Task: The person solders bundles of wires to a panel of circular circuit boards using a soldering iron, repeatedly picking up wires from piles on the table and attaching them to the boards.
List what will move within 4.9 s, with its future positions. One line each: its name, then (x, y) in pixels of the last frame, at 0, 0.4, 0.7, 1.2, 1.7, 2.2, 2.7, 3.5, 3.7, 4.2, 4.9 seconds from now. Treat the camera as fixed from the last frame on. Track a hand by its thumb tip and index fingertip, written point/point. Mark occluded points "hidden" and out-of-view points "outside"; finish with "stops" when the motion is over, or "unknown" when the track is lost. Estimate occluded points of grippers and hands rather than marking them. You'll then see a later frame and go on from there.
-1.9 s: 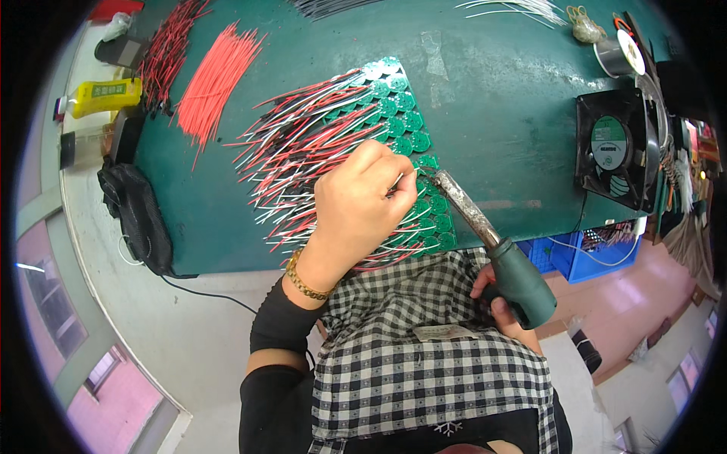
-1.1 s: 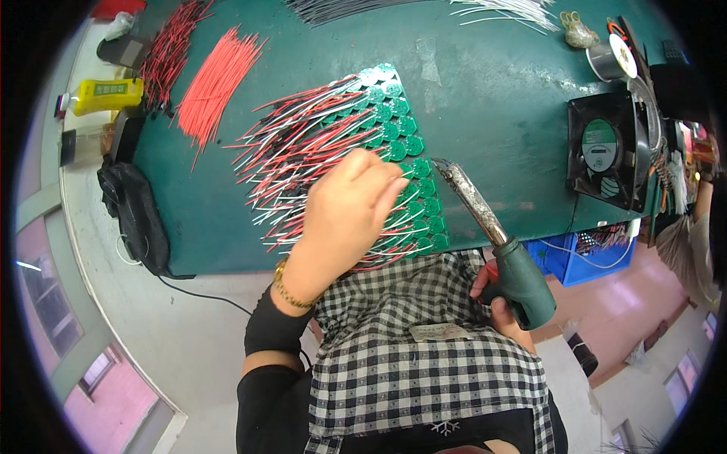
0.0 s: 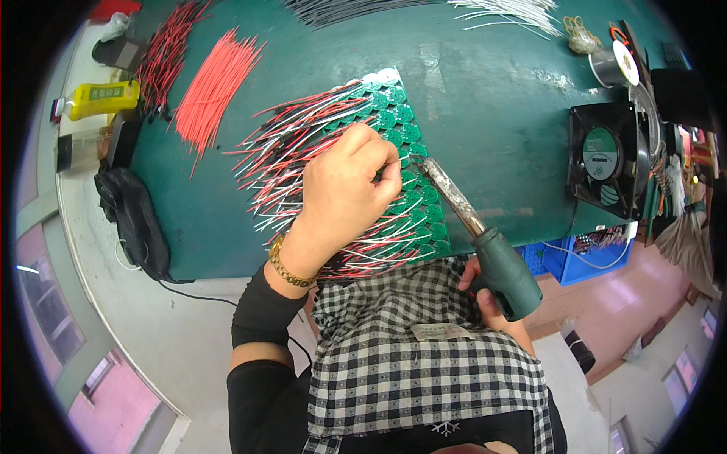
green soldering gun: (492, 247) (522, 241) (531, 236) (523, 230) (516, 233) (532, 216) (497, 168) (484, 177) (484, 177) (498, 175) (486, 181)
red and black wire: hidden hidden hidden hidden (110, 79) (318, 98) (333, 97) (340, 93) stops
left hand: (388, 165)/(388, 161) (394, 164)/(394, 166) (379, 192)/(391, 177) (169, 79)/(170, 80) (115, 77)/(117, 75) (334, 105)/(332, 102) (351, 101)/(344, 107) (355, 103)/(349, 107) (355, 102)/(350, 106) (359, 102)/(352, 106) (362, 100)/(354, 105)
right hand: (471, 291)/(468, 268) (501, 292)/(493, 244) (509, 289)/(505, 238) (504, 276)/(505, 231) (502, 286)/(498, 236) (513, 283)/(501, 227) (486, 238)/(473, 184) (465, 244)/(466, 210) (467, 244)/(464, 219) (477, 241)/(472, 220) (467, 247)/(463, 230)

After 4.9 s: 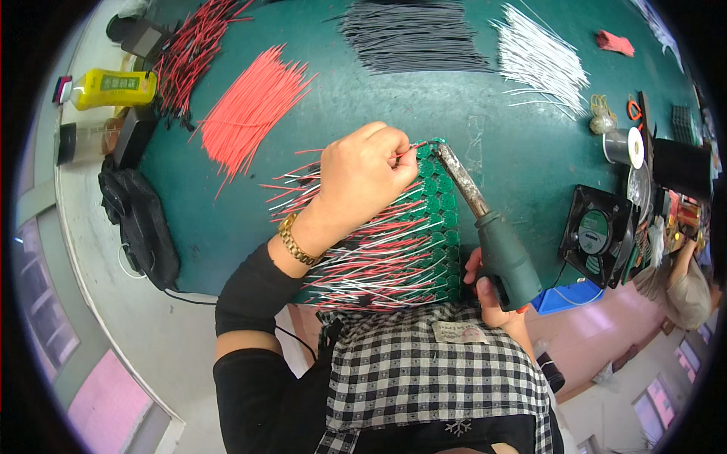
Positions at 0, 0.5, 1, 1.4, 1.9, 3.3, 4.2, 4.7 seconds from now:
green soldering gun: (493, 229) (518, 236) (519, 227) (542, 222) (527, 212) (491, 234) (504, 234) (495, 231)
red and black wire: (402, 153) (402, 155) (404, 153) (369, 155) (369, 155) hidden hidden hidden
red and black wire: hidden hidden hidden hidden (190, 62) (401, 162) stops
left hand: (406, 149)/(400, 154) (407, 150)/(400, 152) (406, 145)/(396, 149) (351, 116)/(334, 114) (199, 65)/(194, 68) (409, 157)/(405, 159) stops
right hand: (471, 280)/(470, 267) (485, 284)/(486, 256) (497, 281)/(497, 238) (522, 263)/(515, 232) (508, 255)/(505, 224) (474, 285)/(472, 265) (481, 285)/(479, 266) (473, 281)/(473, 268)

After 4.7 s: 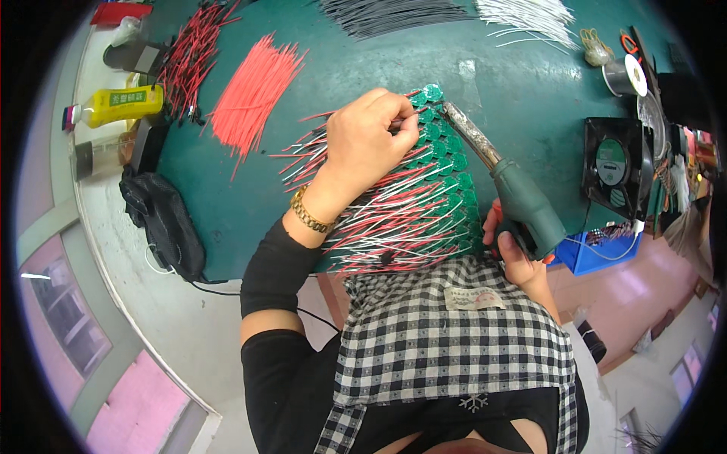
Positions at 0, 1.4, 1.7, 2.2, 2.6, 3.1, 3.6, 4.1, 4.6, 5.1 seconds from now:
green soldering gun: (508, 178) (553, 171) (564, 166) (564, 168) (564, 171) (555, 168) (519, 194) (506, 196) (501, 198) (500, 201)
red and black wire: hidden hidden hidden hidden (174, 71) (270, 53) (407, 134) (407, 132) (411, 135) (415, 134)
left hand: (408, 115)/(404, 115) (410, 115)/(404, 115) (311, 65)/(303, 70) (211, 72)/(205, 74) (155, 69)/(162, 66) (258, 34)/(276, 44) (421, 131)/(418, 128) (413, 127)/(409, 127) (414, 131)/(411, 130) (419, 131)/(413, 131)
right hand: (493, 234)/(491, 220) (532, 225)/(524, 190) (554, 209)/(543, 183) (549, 212)/(543, 181) (546, 215)/(540, 186) (538, 216)/(531, 185) (503, 249)/(498, 212) (490, 254)/(491, 215) (485, 254)/(488, 224) (483, 258)/(484, 233)

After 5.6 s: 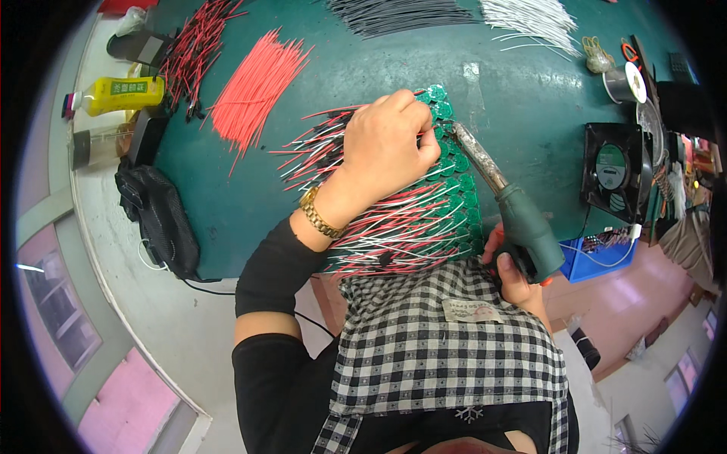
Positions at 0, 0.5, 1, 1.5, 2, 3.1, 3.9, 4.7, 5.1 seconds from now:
green soldering gun: (513, 203) (515, 200) (518, 201) (511, 205) (536, 206) (540, 205) (503, 226) (500, 228) (521, 231)
red and black wire: hidden hidden hidden hidden hidden (188, 65) (404, 160) (408, 163) (408, 165)
left hand: (425, 132)/(419, 135) (425, 130)/(418, 135) (426, 131)/(419, 136) (426, 131)/(417, 137) (426, 132)/(420, 135) (206, 73)/(197, 75) (412, 155)/(409, 156) stops
right hand: (496, 256)/(493, 235) (495, 255)/(493, 231) (499, 256)/(497, 229) (490, 258)/(489, 235) (516, 264)/(510, 217) (515, 249)/(521, 215) (484, 273)/(487, 253) (487, 274)/(489, 247) (501, 268)/(497, 250)

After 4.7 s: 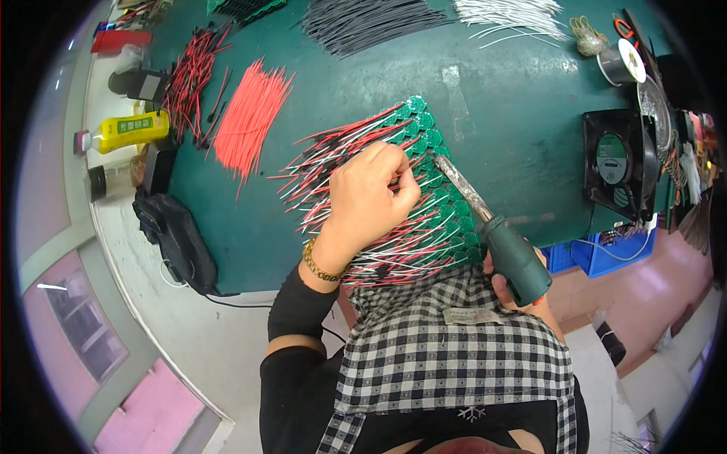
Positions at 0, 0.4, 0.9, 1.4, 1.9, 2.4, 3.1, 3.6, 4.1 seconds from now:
green soldering gun: (500, 233) (521, 235) (508, 225) (507, 223) (506, 219) (521, 212) (516, 207) (520, 229) (501, 236)
red and black wire: hidden hidden hidden hidden hidden hidden (208, 76) (395, 177) (401, 183)
left hand: (401, 171)/(399, 172) (402, 171)/(399, 172) (411, 170)/(401, 173) (413, 167)/(406, 174) (409, 166)/(403, 175) (406, 166)/(400, 171) (229, 78)/(223, 83) (407, 173)/(401, 173) (410, 178)/(405, 177)
right hand: (489, 281)/(490, 253) (500, 275)/(497, 256) (497, 272)/(495, 257) (498, 270)/(495, 263) (495, 269)/(493, 258) (508, 267)/(502, 228) (503, 259)/(500, 223) (497, 280)/(495, 238) (490, 279)/(490, 266)

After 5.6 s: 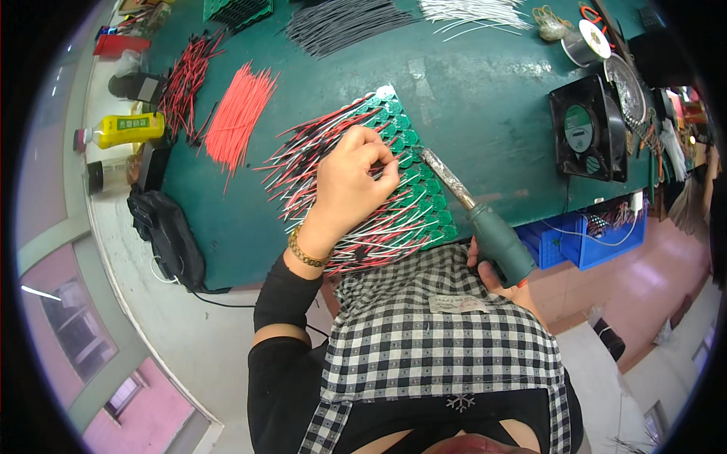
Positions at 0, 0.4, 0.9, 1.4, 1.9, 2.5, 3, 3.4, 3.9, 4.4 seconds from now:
green soldering gun: (484, 220) (481, 219) (507, 214) (523, 197) (516, 199) (506, 222) (488, 241) (488, 238) (504, 235) (495, 235)
red and black wire: (208, 119) (208, 119) (208, 119) (208, 119) (200, 103) (387, 180) stops
left hand: (390, 164)/(385, 162) (390, 163)/(384, 162) (391, 163)/(386, 162) (373, 155)/(367, 154) (202, 105)/(199, 108) (401, 176)/(400, 173) (394, 179)/(393, 178) stops
right hand: (472, 263)/(473, 243) (470, 265)/(469, 243) (487, 263)/(486, 225) (507, 244)/(505, 209) (505, 247)/(501, 210) (489, 266)/(481, 233) (478, 281)/(472, 257) (478, 283)/(473, 259) (488, 280)/(481, 252) (482, 276)/(481, 251)

